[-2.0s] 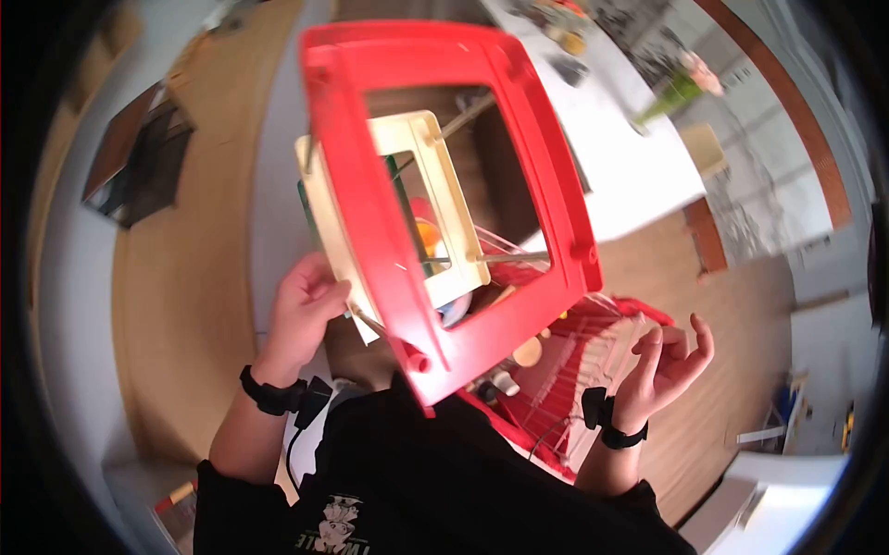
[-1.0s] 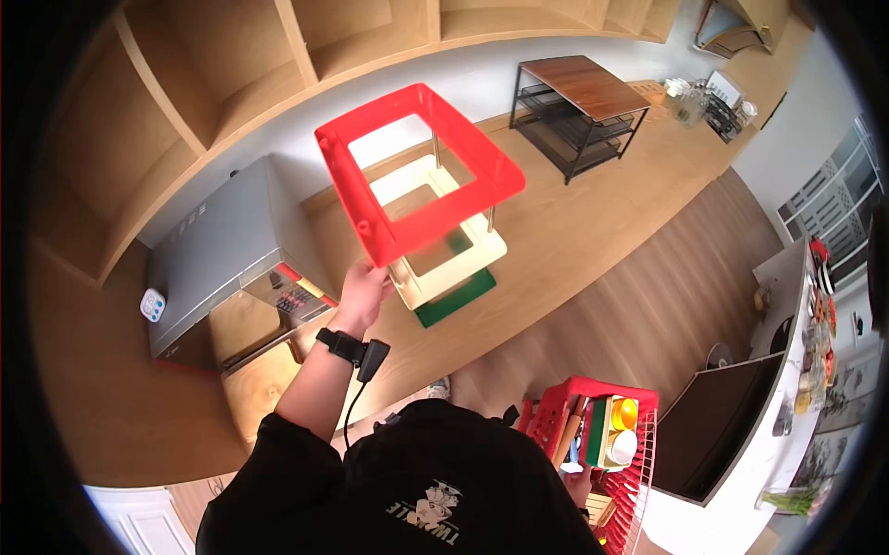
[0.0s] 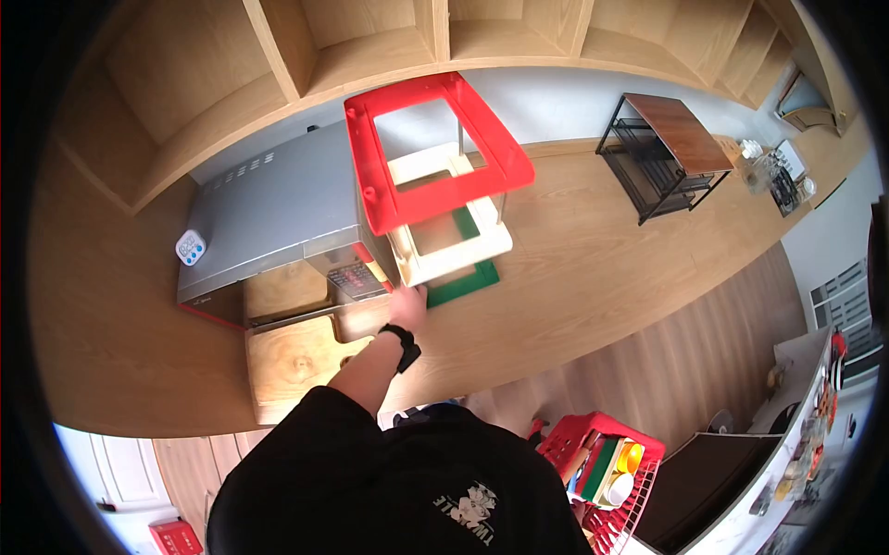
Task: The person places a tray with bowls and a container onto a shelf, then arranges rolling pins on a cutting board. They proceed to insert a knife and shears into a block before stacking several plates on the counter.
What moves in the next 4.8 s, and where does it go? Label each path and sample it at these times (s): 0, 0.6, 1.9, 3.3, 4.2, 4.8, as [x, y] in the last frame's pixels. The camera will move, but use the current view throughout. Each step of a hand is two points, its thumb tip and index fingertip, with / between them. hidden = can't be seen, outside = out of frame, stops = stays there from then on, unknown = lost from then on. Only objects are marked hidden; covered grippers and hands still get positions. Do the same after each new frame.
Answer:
three-tier red, cream and green rack: [440, 205] [439, 199] [412, 178] [427, 177] stops
left hand: [421, 285]/[416, 289] [442, 298]/[446, 271] [459, 289]/[467, 256] [507, 367]/[544, 333] [505, 377]/[537, 333] [498, 374]/[535, 333]
right hand: [563, 504]/[575, 496] [564, 508]/[574, 501] [529, 515]/[530, 515] [544, 525]/[543, 527] [593, 492]/[587, 496] [599, 495]/[599, 504]

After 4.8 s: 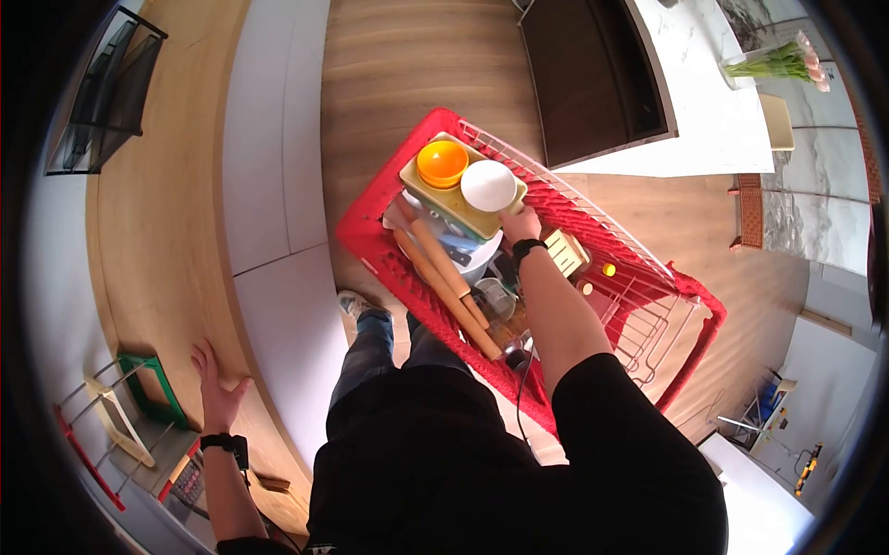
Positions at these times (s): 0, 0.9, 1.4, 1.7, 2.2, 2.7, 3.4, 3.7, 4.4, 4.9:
cream tray with orange and white bowls: [463, 183] [467, 186] [484, 233] [372, 314] [215, 401] [202, 419] [202, 421] [203, 418] [199, 427] [183, 447]
left hand: [248, 383]/[202, 341] [247, 385]/[203, 342] [251, 385]/[206, 345] [240, 388]/[203, 359] [217, 452]/[207, 434] [227, 455]/[209, 442] [225, 454]/[203, 443] stops
right hand: [499, 213]/[519, 210] [507, 224]/[509, 218] [543, 264]/[550, 251] [478, 327]/[480, 300] [260, 376]/[263, 345] [226, 408]/[223, 376] [220, 409]/[225, 388] [214, 467]/[198, 459] [233, 453]/[227, 451] [217, 462]/[209, 456]

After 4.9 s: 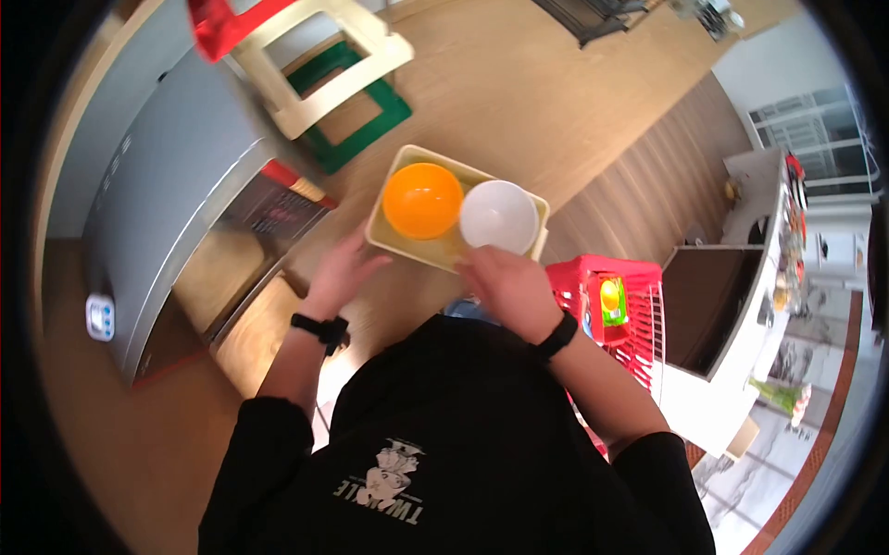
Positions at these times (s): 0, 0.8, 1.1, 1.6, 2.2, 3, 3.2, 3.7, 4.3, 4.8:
cream tray with orange and white bowls: [458, 215] [468, 222] [464, 221] [457, 216] [465, 215] [473, 215] [470, 214] [464, 212] [457, 209] [439, 205]
left hand: [384, 258]/[382, 218] [377, 218]/[371, 208] [373, 210]/[368, 205] [367, 200]/[361, 201] [505, 298]/[503, 280] [508, 276]/[497, 278] [510, 274]/[498, 277] [508, 272]/[498, 273] [505, 290]/[490, 278] [410, 235]/[406, 238]
right hand: [466, 271]/[470, 258] [527, 262]/[537, 258] [522, 263]/[535, 259] [513, 259]/[519, 254] [519, 252]/[524, 237] [509, 248]/[510, 243] [509, 248]/[510, 244] [510, 248]/[508, 237] [529, 238]/[519, 228] [498, 245]/[499, 219]

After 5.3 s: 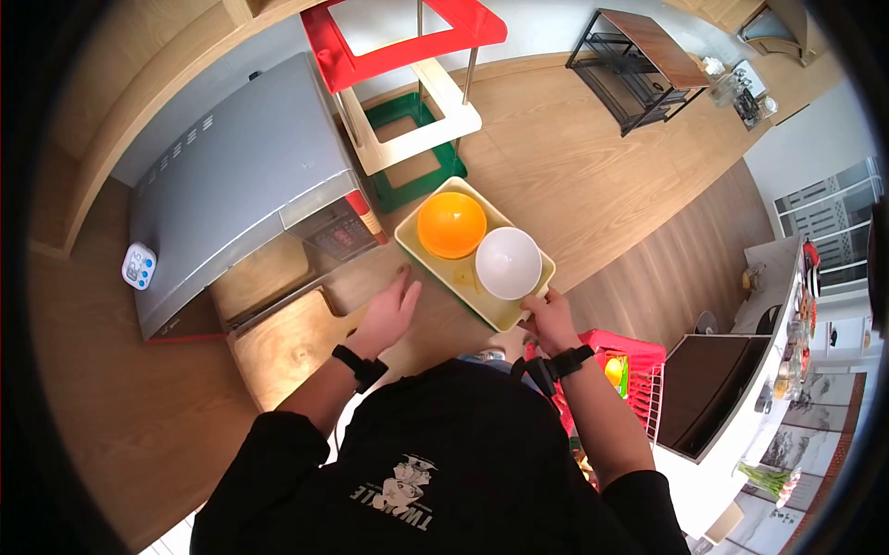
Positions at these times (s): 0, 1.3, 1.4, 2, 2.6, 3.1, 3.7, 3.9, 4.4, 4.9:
cream tray with orange and white bowls: [475, 253] [419, 148] [416, 142] [409, 129] [414, 141] stops
red tray with orange bowl and green packet: [614, 377] [614, 377] [614, 377] [614, 377] [614, 377] [614, 377] [613, 386] [606, 383] [606, 388] [635, 409]
left hand: [420, 290]/[404, 268] [440, 341]/[422, 287] [439, 342]/[422, 288] [439, 343]/[422, 289] [436, 341]/[424, 291] [474, 312]/[491, 265] [526, 316]/[561, 277] [530, 318]/[564, 277] [532, 318]/[564, 275] [529, 322]/[551, 281]
right hand: [522, 299]/[524, 286] [426, 199]/[440, 193] [423, 192]/[438, 187] [414, 170]/[435, 171] [512, 263]/[517, 241] [600, 474]/[607, 473] [615, 413]/[608, 423] [610, 405]/[604, 418] [600, 419]/[595, 424] [625, 449]/[624, 452]

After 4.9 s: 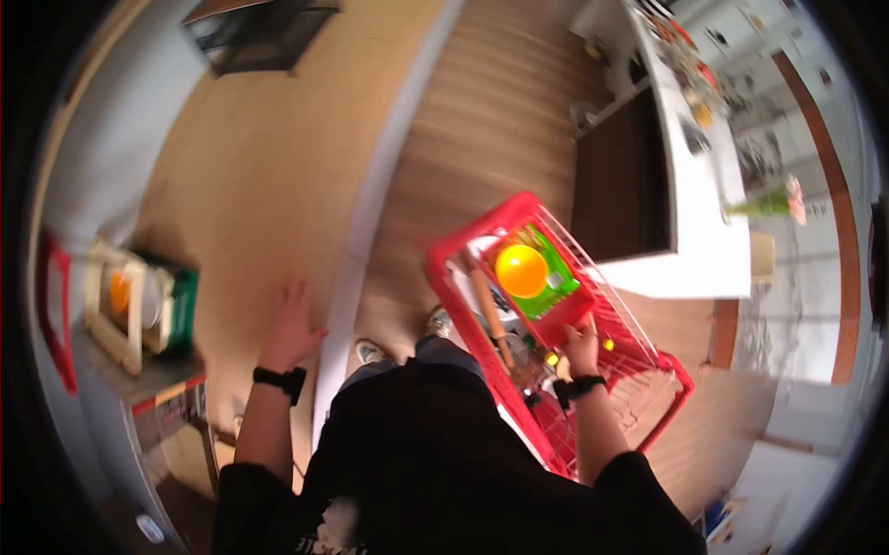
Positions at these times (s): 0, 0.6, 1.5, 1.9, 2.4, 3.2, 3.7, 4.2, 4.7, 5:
red tray with orange bowl and green packet: [539, 282] [294, 282] [113, 314] [104, 303] stops
wooden rolling pin with handles: [488, 305] [488, 305] [488, 305] [488, 305] [488, 305] [488, 305] [488, 305] [498, 298] [496, 319] [418, 339]
left hand: [324, 333]/[307, 285] [270, 393]/[237, 359] [276, 392]/[239, 360] unknown
right hand: [565, 325]/[570, 325] [361, 337]/[364, 321] [128, 358]/[138, 345] [125, 352]/[131, 330] [363, 319]/[361, 292] [519, 398]/[522, 393] [526, 353]/[528, 354] [509, 337]/[514, 336] [557, 357]/[560, 348] [544, 339]/[547, 324]

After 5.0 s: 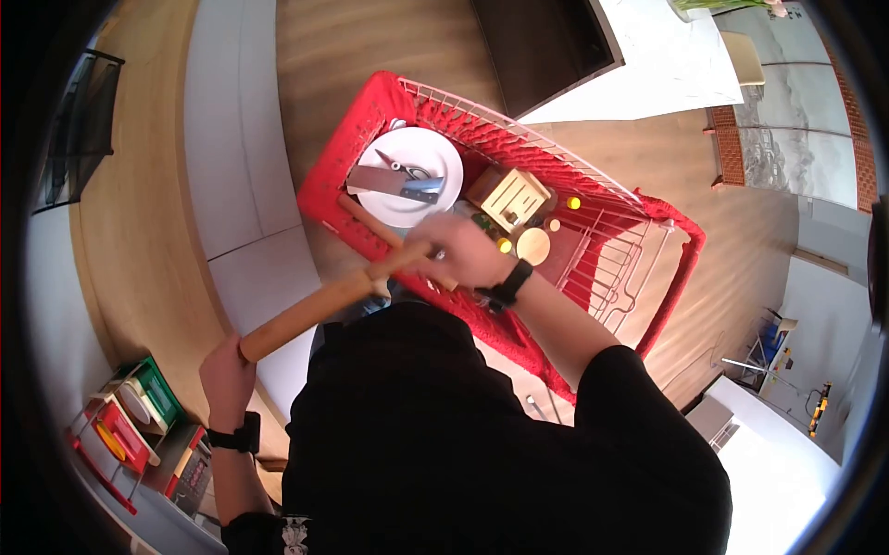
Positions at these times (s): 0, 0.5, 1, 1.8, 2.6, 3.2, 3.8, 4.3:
wooden rolling pin with handles: [308, 314] [248, 356] [240, 378] [194, 394] [190, 408] [271, 503] [262, 498] [257, 498]
plain straight wooden rolling pin: [381, 230] [396, 241] [409, 242] [348, 194] [354, 220] [274, 235] [266, 235] [242, 267]
left hand: [251, 348]/[240, 350] [273, 422]/[272, 426] [274, 431]/[279, 438] [226, 435]/[244, 431] [228, 456]/[228, 456] [304, 530]/[301, 533] [284, 515]/[271, 514] [279, 514]/[267, 515]
right hand: [417, 268]/[416, 245] [425, 277]/[439, 271] [459, 281]/[461, 273] [415, 277]/[418, 263] [417, 304]/[412, 286] [356, 290]/[345, 272] [345, 288]/[340, 269] [329, 317]/[306, 300]

